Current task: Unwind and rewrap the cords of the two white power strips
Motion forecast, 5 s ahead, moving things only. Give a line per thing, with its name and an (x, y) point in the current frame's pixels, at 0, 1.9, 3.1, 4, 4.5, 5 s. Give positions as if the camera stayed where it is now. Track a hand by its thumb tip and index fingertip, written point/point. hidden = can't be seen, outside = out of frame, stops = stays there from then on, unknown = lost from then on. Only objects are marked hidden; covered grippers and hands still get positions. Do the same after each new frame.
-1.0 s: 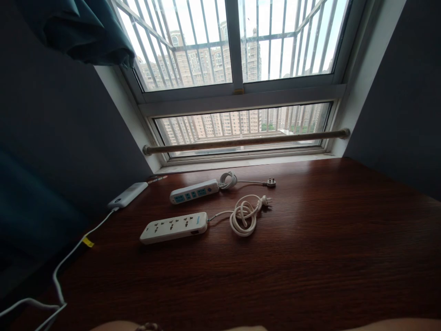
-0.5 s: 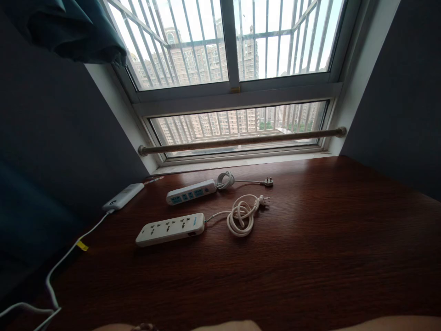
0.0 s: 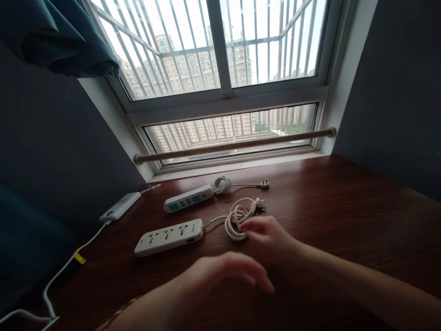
white power strip with cord: (170, 236) (255, 179) (229, 181) (248, 194) (246, 194) (247, 199)
right hand: (247, 234)/(240, 230) (295, 167)/(293, 165) (271, 176)/(281, 149) (316, 145)/(320, 134) (308, 147)/(315, 139) (297, 151)/(306, 146)

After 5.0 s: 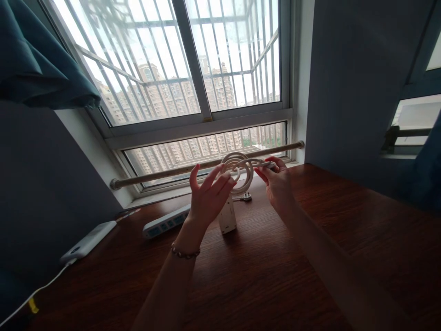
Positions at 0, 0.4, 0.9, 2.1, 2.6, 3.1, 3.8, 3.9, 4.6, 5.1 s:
white power strip with cord: (227, 212) (226, 213) (226, 211) (240, 210) (232, 217) (235, 222) (232, 226) (232, 225) (225, 217) (219, 228)
left hand: (231, 186)/(239, 181) (229, 188)/(230, 190) (219, 187)/(207, 198) (232, 188)/(227, 161) (219, 178)/(208, 165) (225, 184)/(221, 174) (224, 179)/(222, 181) (219, 178)/(218, 180) (192, 166)/(186, 165) (169, 165)/(169, 180)
right hand: (259, 165)/(268, 160) (258, 169)/(266, 162) (245, 183)/(258, 170) (251, 186)/(237, 171) (233, 201)/(237, 181) (250, 190)/(244, 195) (244, 199)/(241, 204) (248, 196)/(243, 197) (241, 182)/(254, 192) (212, 232)/(223, 196)

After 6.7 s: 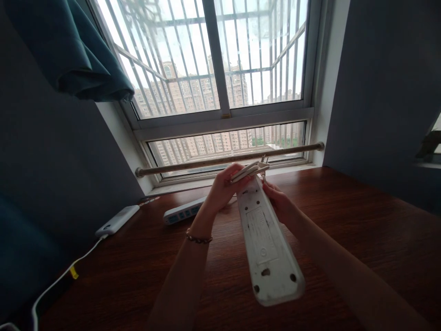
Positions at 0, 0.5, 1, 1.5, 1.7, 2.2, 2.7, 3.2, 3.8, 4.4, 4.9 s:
white power strip with cord: (265, 234) (268, 229) (286, 218) (275, 216) (272, 218) (273, 221) (238, 176) (261, 165) (269, 161) (274, 166) (279, 170)
left hand: (251, 178)/(247, 177) (246, 173)/(246, 172) (252, 184)/(248, 160) (253, 194)/(247, 162) (251, 196)/(245, 164) (253, 192)/(250, 169) (215, 164)/(204, 155) (222, 160)/(220, 154) (224, 169)/(220, 155) (226, 175)/(224, 161) (234, 171)/(233, 168)
right hand: (261, 187)/(254, 190) (265, 184)/(255, 177) unknown

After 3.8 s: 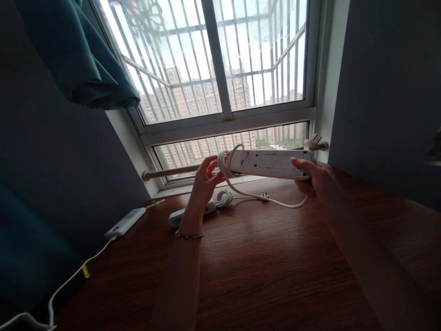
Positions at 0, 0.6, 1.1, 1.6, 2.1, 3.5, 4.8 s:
white power strip with cord: (269, 164) (274, 168) (279, 172) (276, 167) (282, 154) (193, 166) (181, 173)
left hand: (225, 171)/(221, 158) (227, 178)/(225, 164) (235, 173)/(234, 170) (228, 164)/(230, 159) (203, 161)/(214, 159) unknown
right hand: (292, 159)/(303, 171) (293, 164)/(312, 174) (305, 170)/(321, 178) (296, 159)/(309, 168) (307, 150)/(316, 162) (247, 201)/(239, 202) (305, 160)/(304, 164)

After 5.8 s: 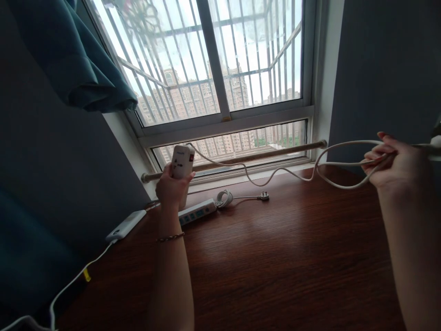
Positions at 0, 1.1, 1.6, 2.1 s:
white power strip with cord: (181, 175) (201, 168) (264, 199) (255, 180)
left hand: (197, 173)/(177, 162) (210, 172)/(196, 158) (265, 210)/(271, 193) (258, 203)/(255, 173)

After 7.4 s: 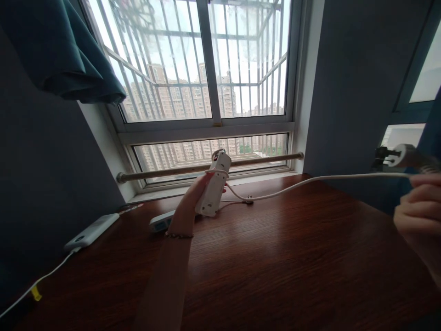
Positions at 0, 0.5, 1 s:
white power strip with cord: (214, 185) (222, 197) (222, 195)
left hand: (215, 169)/(224, 175) (229, 201)/(236, 197) (224, 189)/(234, 184)

